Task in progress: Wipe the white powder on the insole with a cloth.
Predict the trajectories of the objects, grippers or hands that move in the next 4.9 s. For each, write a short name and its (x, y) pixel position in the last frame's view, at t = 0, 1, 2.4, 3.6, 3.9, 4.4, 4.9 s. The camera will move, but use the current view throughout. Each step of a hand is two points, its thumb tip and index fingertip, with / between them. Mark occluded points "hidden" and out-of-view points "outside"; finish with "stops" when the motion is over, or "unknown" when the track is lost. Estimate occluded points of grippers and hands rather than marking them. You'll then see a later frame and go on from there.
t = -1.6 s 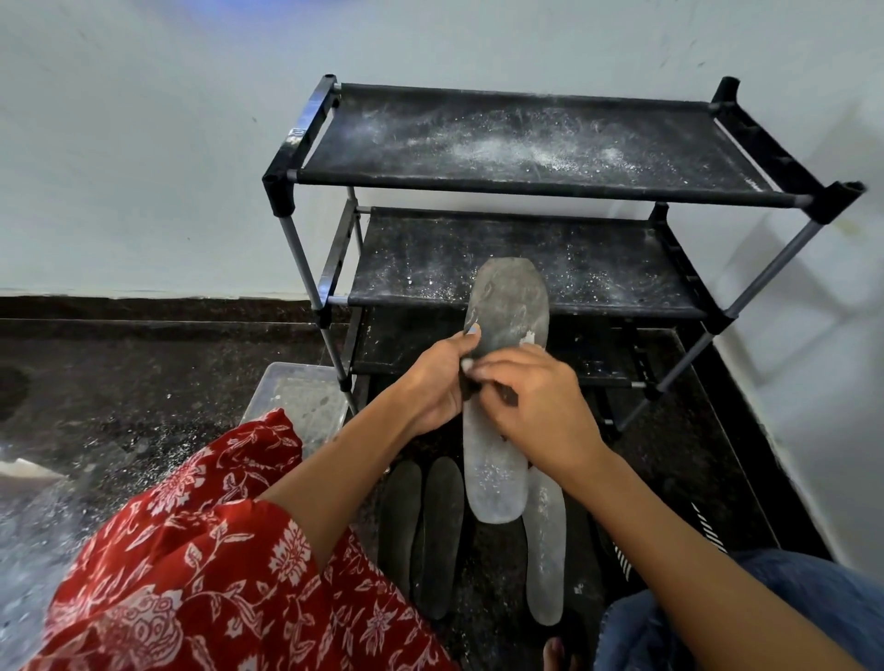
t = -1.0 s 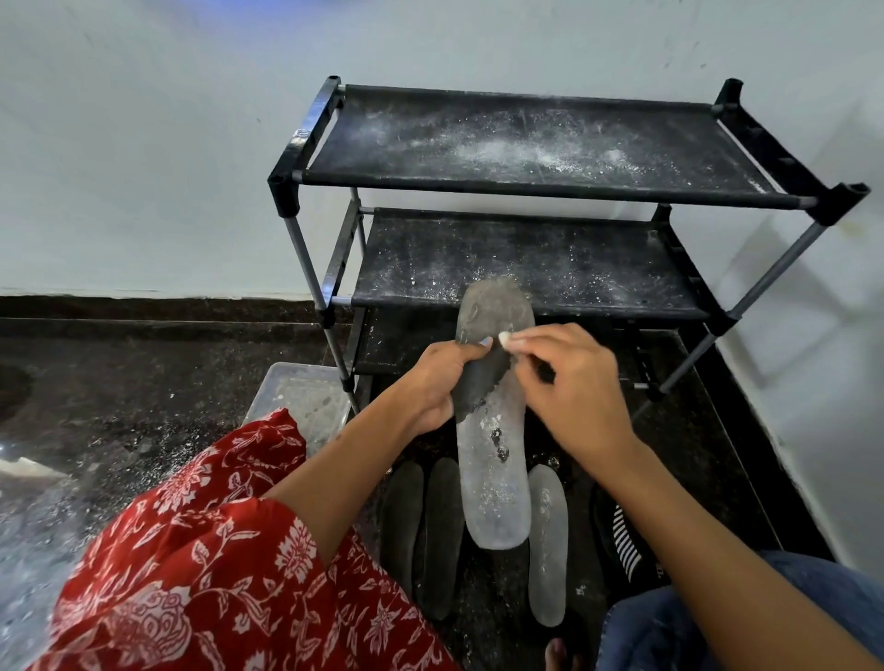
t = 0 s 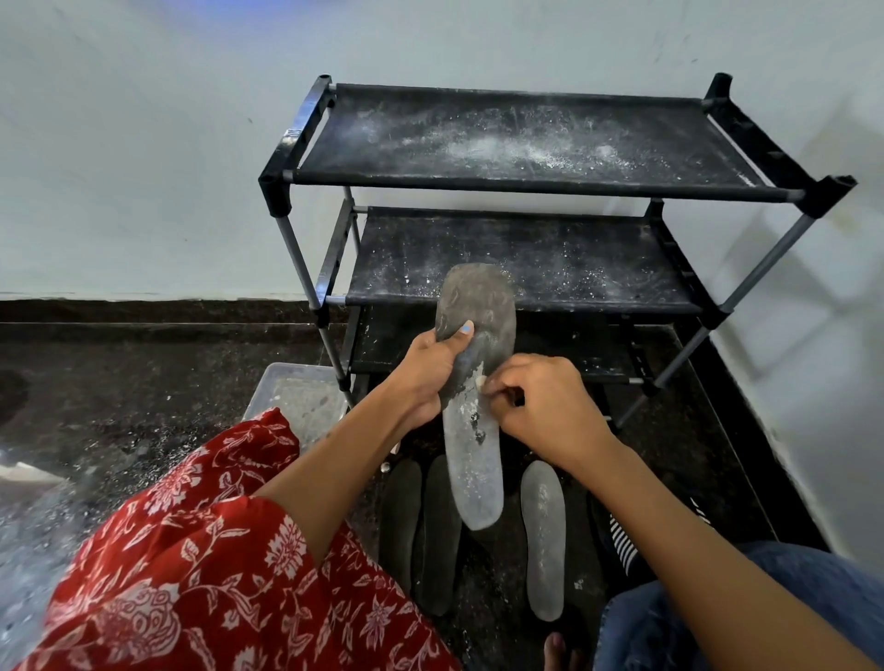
grey insole: (472, 393) (477, 388) (476, 361) (490, 346) (486, 349) (491, 335) (493, 324)
small white cloth: (481, 378) (485, 343) (457, 385) (461, 367) (449, 409) (469, 355) (464, 374)
left hand: (475, 322)/(490, 332) (480, 328)/(496, 340) (472, 316)/(496, 338) (483, 326)/(511, 349) (478, 326)/(505, 347) (483, 324)/(510, 337) (492, 335)/(511, 346)
right hand: (496, 395)/(484, 394) (498, 370)/(484, 353) (474, 401)/(458, 397) (482, 381)/(467, 372) (468, 413)/(457, 412) (484, 375)/(474, 362) (478, 379)/(473, 371)

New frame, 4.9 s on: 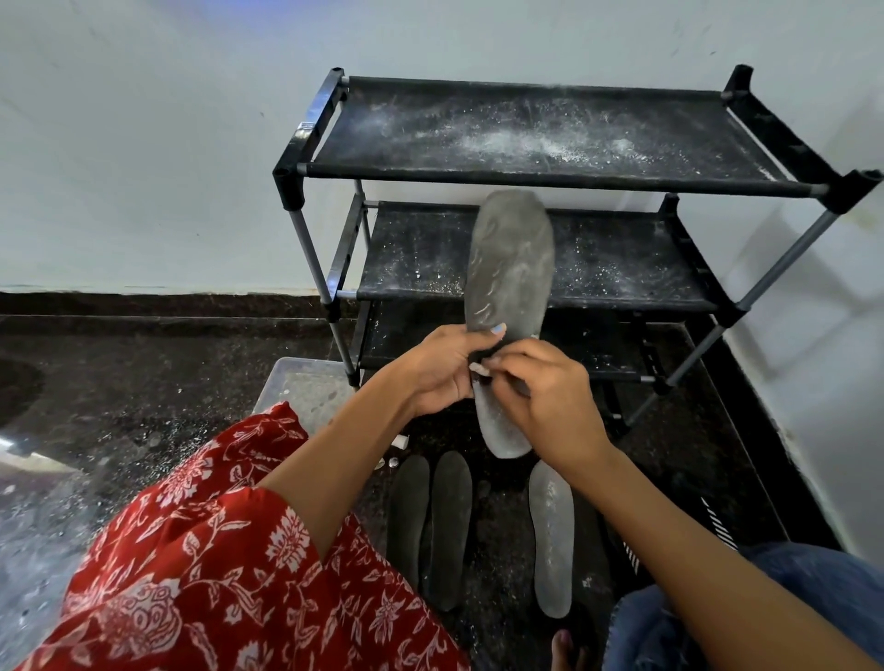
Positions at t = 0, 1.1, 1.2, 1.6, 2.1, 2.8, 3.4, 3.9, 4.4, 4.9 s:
grey insole: (507, 320) (491, 317) (496, 321) (494, 316) (493, 320) (498, 331) (492, 371) (500, 391) (504, 404) (495, 386)
small white cloth: (478, 369) (472, 386) (494, 344) (495, 372) (503, 363) (498, 348) (491, 350) (492, 350) (526, 319) (510, 340)
left hand: (506, 331)/(525, 342) (490, 333)/(506, 349) (494, 337)/(510, 351) (490, 331)/(513, 342) (488, 335)/(510, 345) (499, 336)/(520, 347) (475, 294)/(531, 322) (489, 310)/(546, 348) (512, 331)/(562, 392) (501, 322)/(540, 365)
right hand: (491, 375)/(487, 367) (489, 393)/(482, 391) (509, 360)/(500, 349) (510, 380)/(500, 374) (516, 368)/(508, 362) (513, 368)/(498, 353) (494, 363)/(493, 342) (508, 359)/(501, 349) (541, 331)/(532, 316) (520, 359)/(506, 339)

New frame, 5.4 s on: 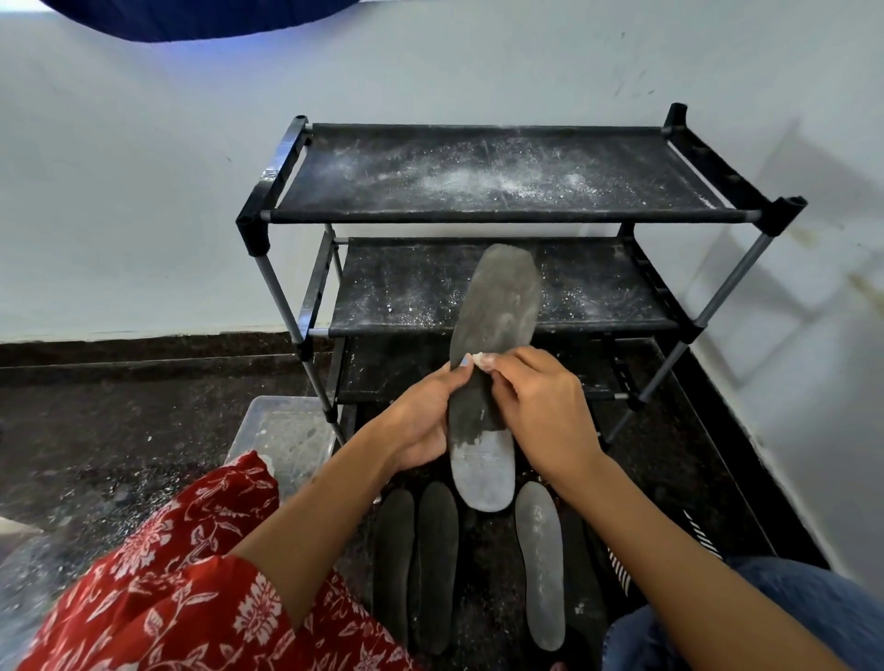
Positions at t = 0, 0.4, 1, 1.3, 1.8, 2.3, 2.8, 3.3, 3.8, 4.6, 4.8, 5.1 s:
grey insole: (485, 376) (472, 361) (462, 340) (469, 313) (471, 320) (472, 324) (469, 308) (460, 305) (461, 307) (451, 314) stops
small white cloth: (481, 361) (457, 414) (453, 403) (458, 388) (451, 397) (443, 418) (450, 393) (448, 411) (438, 419) (462, 441) (462, 426) (458, 418)
left hand: (471, 363)/(496, 365) (455, 345)/(480, 350) (447, 333)/(490, 351) (466, 341)/(504, 355) (470, 347)/(508, 360) (470, 352)/(504, 365) (471, 348)/(504, 369) (461, 350)/(492, 369) (462, 352)/(485, 372) stops
right hand: (494, 376)/(482, 363) (471, 420)/(458, 414) (471, 413)/(458, 407) (473, 401)/(462, 394) (471, 411)/(453, 401) (461, 430)/(445, 426) (474, 409)/(459, 395) (473, 422)/(456, 418) (460, 434)/(448, 433) (482, 444)/(464, 442) (480, 436)/(461, 431) (480, 433)/(461, 428)

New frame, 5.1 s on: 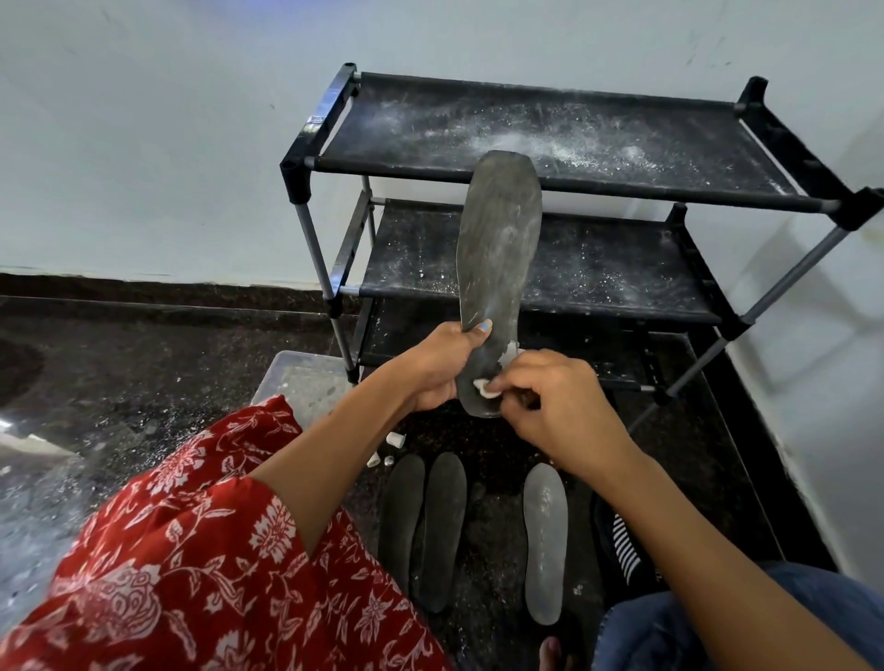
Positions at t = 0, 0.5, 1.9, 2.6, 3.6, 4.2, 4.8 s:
grey insole: (493, 282) (506, 292) (490, 287) (492, 283) (488, 287) (480, 293) (492, 352)
small white cloth: (485, 387) (504, 346) (501, 399) (495, 400) (485, 421) (484, 429) (529, 474)
left hand: (488, 324)/(512, 345) (497, 333)/(517, 354) (487, 329)/(512, 351) (486, 327)/(512, 349) (481, 333)/(506, 352) (477, 335)/(503, 355) (488, 384)/(511, 406)
right hand: (506, 404)/(488, 397) (523, 363)/(509, 350) (507, 404)/(503, 403) (503, 407)/(496, 407) (492, 423)/(487, 426) (496, 427)/(488, 428) (542, 474)/(519, 462)

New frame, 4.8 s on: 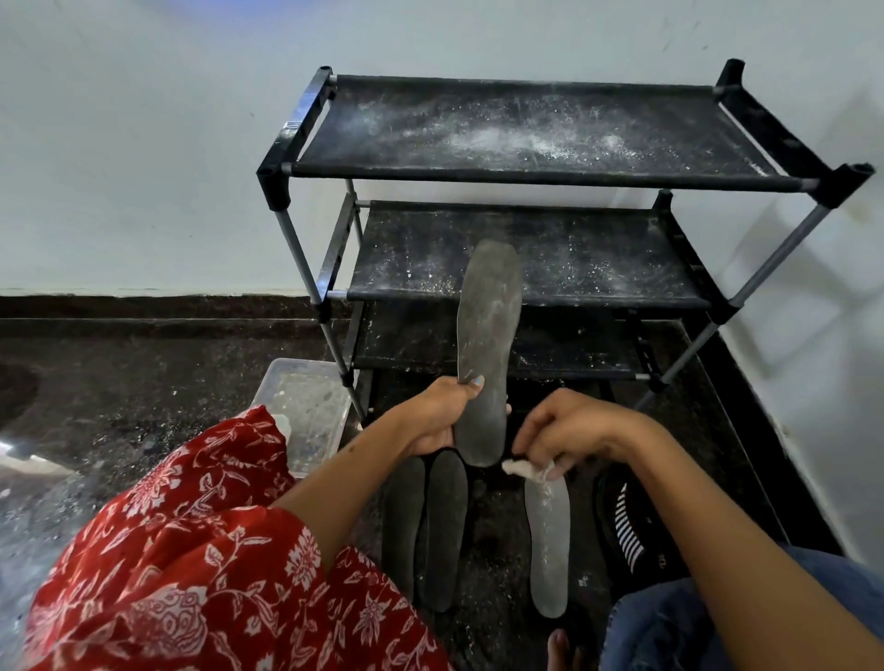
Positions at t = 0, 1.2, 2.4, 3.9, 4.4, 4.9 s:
grey insole: (486, 349) (490, 519) (487, 549) (487, 549) (487, 549) hidden
grey insole: (548, 538) (548, 538) (543, 549) (505, 405) (518, 398) (546, 464)
small white cloth: (524, 469) (506, 568) (554, 541) (531, 423) (580, 407) (600, 318)
left hand: (480, 381)/(504, 402) (487, 547)/(487, 543) (533, 548)/(531, 542) (454, 297)/(519, 326) (474, 281)/(563, 321) (561, 334)/(630, 387)
right hand: (536, 468)/(513, 458) (494, 556)/(506, 554) (549, 530)/(557, 538) (537, 430)/(535, 423) (587, 408)/(582, 388) (613, 330)/(603, 299)

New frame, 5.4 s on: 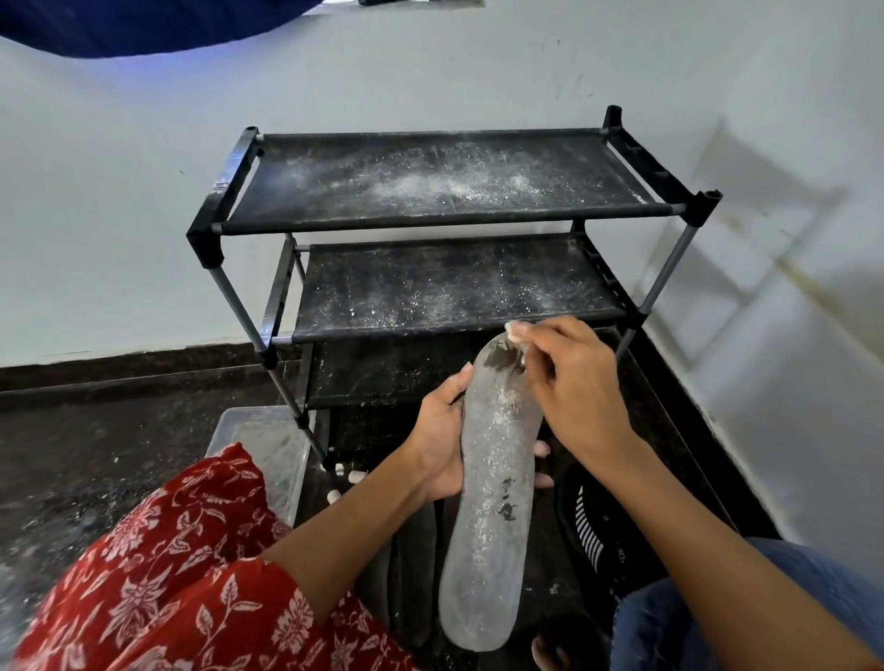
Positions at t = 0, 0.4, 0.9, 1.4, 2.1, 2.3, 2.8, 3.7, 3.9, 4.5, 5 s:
grey insole: (495, 487) (479, 495) (463, 501) (468, 499) (464, 503) (461, 501) (458, 502) (471, 472) (468, 488) (461, 518) (459, 508)
small white cloth: (515, 333) (499, 346) (489, 350) (483, 365) (451, 384) (463, 376) (456, 376) (478, 354) (468, 370) (485, 390) (470, 399)
left hand: (486, 368)/(549, 398) (479, 378)/(538, 409) (462, 385)/(524, 419) (454, 365)/(526, 408) (435, 366)/(513, 398) (418, 358)/(522, 399) (416, 358)/(521, 401) (478, 375)/(512, 391) (468, 375)/(497, 383) (455, 386)/(484, 403) (447, 377)/(478, 390)
right hand: (529, 349)/(511, 326) (510, 363)/(499, 341) (501, 371)/(492, 345) (493, 359)/(482, 344) (461, 393)/(450, 380) (472, 385)/(460, 370) (467, 393)/(458, 379) (489, 365)/(479, 344) (477, 380)/(467, 364) (497, 388)/(487, 385) (478, 396)/(470, 398)

